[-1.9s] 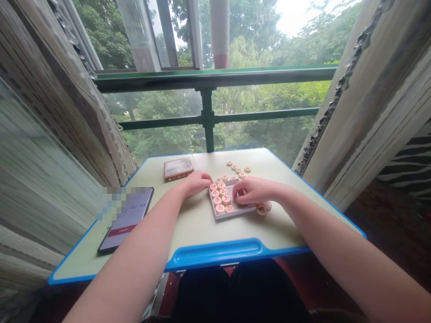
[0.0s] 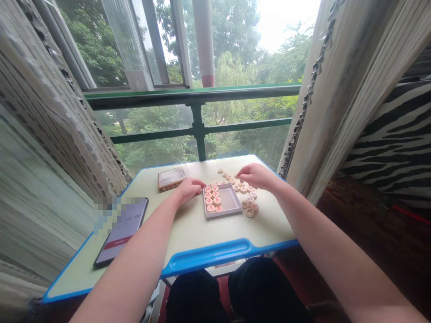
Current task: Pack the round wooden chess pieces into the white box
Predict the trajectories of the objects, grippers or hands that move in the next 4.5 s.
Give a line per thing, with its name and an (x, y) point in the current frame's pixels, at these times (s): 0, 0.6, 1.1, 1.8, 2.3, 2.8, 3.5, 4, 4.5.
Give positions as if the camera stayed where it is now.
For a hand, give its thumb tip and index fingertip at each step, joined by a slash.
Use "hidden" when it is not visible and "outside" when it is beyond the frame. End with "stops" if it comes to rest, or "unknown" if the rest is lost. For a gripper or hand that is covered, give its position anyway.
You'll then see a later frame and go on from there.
round wooden chess piece with red character: hidden hidden (259, 207) (203, 211) (212, 203) (211, 201) (213, 202) (225, 210) (225, 210)
left hand: (201, 190)/(208, 187) (200, 190)/(206, 187) (197, 190)/(203, 185) (195, 187)/(201, 184) (194, 187)/(199, 183) (195, 186)/(199, 182) (196, 186)/(200, 183) (200, 188)/(206, 184) (207, 190)/(213, 188)
right hand: (243, 179)/(238, 182) (256, 203)/(256, 204) (258, 201)/(258, 196) (222, 211)/(218, 211) (224, 207)/(221, 209) (224, 204)/(222, 208) (223, 205)/(221, 205) (243, 176)/(239, 176) (243, 176)/(239, 175)

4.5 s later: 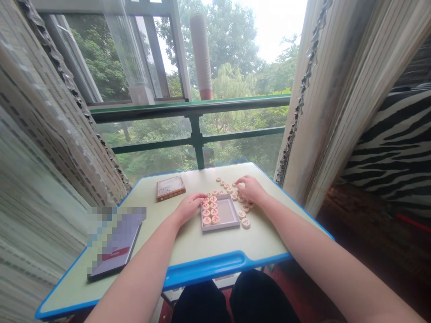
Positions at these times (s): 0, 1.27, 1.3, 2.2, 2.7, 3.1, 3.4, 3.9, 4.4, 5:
round wooden chess piece with dark character: hidden hidden hidden hidden (232, 195) (233, 194) (225, 204) stops
right hand: (239, 185)/(235, 185) (229, 199)/(227, 200) (229, 197)/(228, 199) (232, 192)/(237, 192) (235, 194)/(229, 193) (231, 195)/(229, 193) (226, 208)/(222, 205) (227, 208)/(223, 204) (227, 207)/(225, 203) (227, 205)/(227, 204)

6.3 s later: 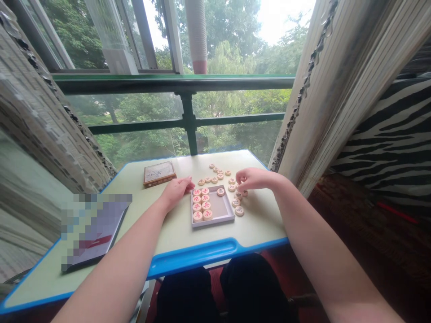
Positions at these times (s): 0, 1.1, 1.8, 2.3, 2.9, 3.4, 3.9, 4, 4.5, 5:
round wooden chess piece with dark character: (238, 192) (234, 191) (222, 207) (222, 198) stops
round wooden chess piece with dark character: hidden hidden hidden hidden hidden hidden (223, 179) (223, 179) (224, 177) (219, 188)
left hand: (193, 175)/(195, 186) (193, 176)/(194, 186) (194, 177)/(195, 187) (196, 179)/(195, 188) (196, 180)/(195, 187) stops
right hand: (241, 188)/(239, 186) (238, 192)/(235, 188) (226, 210)/(223, 202) (222, 205)/(218, 200) (221, 191)/(220, 189) (214, 182)/(210, 181) (225, 180)/(221, 182) (225, 181)/(222, 182) (225, 181)/(223, 178) (221, 191)/(217, 189)

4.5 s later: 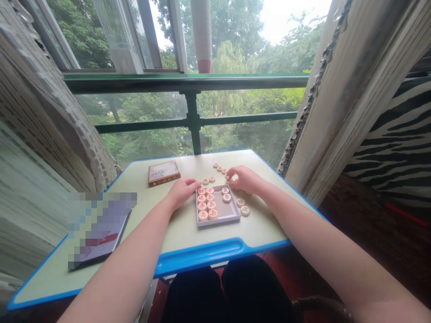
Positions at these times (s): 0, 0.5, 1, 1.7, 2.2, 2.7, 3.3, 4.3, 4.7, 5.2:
round wooden chess piece with dark character: (228, 178) (224, 189) stops
round wooden chess piece with dark character: (206, 180) (206, 180) (206, 180) (206, 180) (206, 180) (206, 180) (206, 180) (203, 181) (198, 181) (192, 182)
left hand: (202, 183)/(201, 189) (202, 184)/(201, 188) (202, 181)/(201, 188) (201, 178)/(200, 188) (201, 179)/(200, 189) (201, 179)/(200, 188) (201, 180)/(200, 188) (201, 174)/(207, 180) (194, 182)/(198, 183) (197, 184)/(197, 177)
right hand: (230, 182)/(227, 179) (226, 191)/(222, 190) (225, 187)/(223, 187) (226, 180)/(228, 187) (238, 187)/(234, 186) (227, 190)/(224, 189) (242, 176)/(238, 176) (235, 175)/(227, 178) (244, 174)/(237, 174) (243, 178)/(238, 179)

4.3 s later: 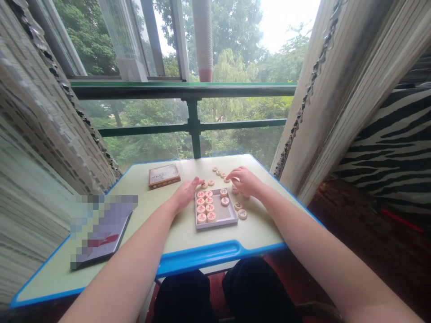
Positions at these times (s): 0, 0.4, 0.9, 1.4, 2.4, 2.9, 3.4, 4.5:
round wooden chess piece with dark character: (203, 184) (197, 184) (191, 185) (202, 181) (214, 186) (224, 195) (224, 198) (226, 199)
left hand: (201, 178)/(206, 183) (193, 185)/(197, 186) (196, 187)/(197, 180) (205, 185)/(203, 174) (215, 193)/(214, 191) (198, 182)/(200, 180) (190, 182)/(192, 184) (192, 183)/(193, 188)
right hand: (234, 178)/(226, 181) (242, 178)/(235, 178) (241, 182)/(237, 183) (219, 190)/(213, 184) (215, 192)/(213, 187) (224, 196)/(222, 191) (227, 200)/(223, 196) (223, 204)/(225, 198)

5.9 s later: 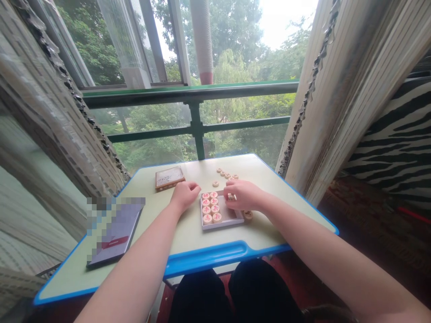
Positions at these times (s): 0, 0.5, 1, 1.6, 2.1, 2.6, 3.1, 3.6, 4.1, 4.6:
round wooden chess piece with dark character: (244, 206) (244, 206) (244, 206) (244, 205) (242, 200) (231, 214) (232, 213) (233, 211) stops
right hand: (230, 201)/(228, 201) (231, 201)/(226, 201) (237, 190)/(234, 192) (245, 203)/(244, 202) (243, 204)/(245, 198) (232, 220)/(234, 211) (237, 215)/(231, 213) (236, 214)/(232, 213) (236, 211)/(232, 211) (244, 180)/(241, 180)

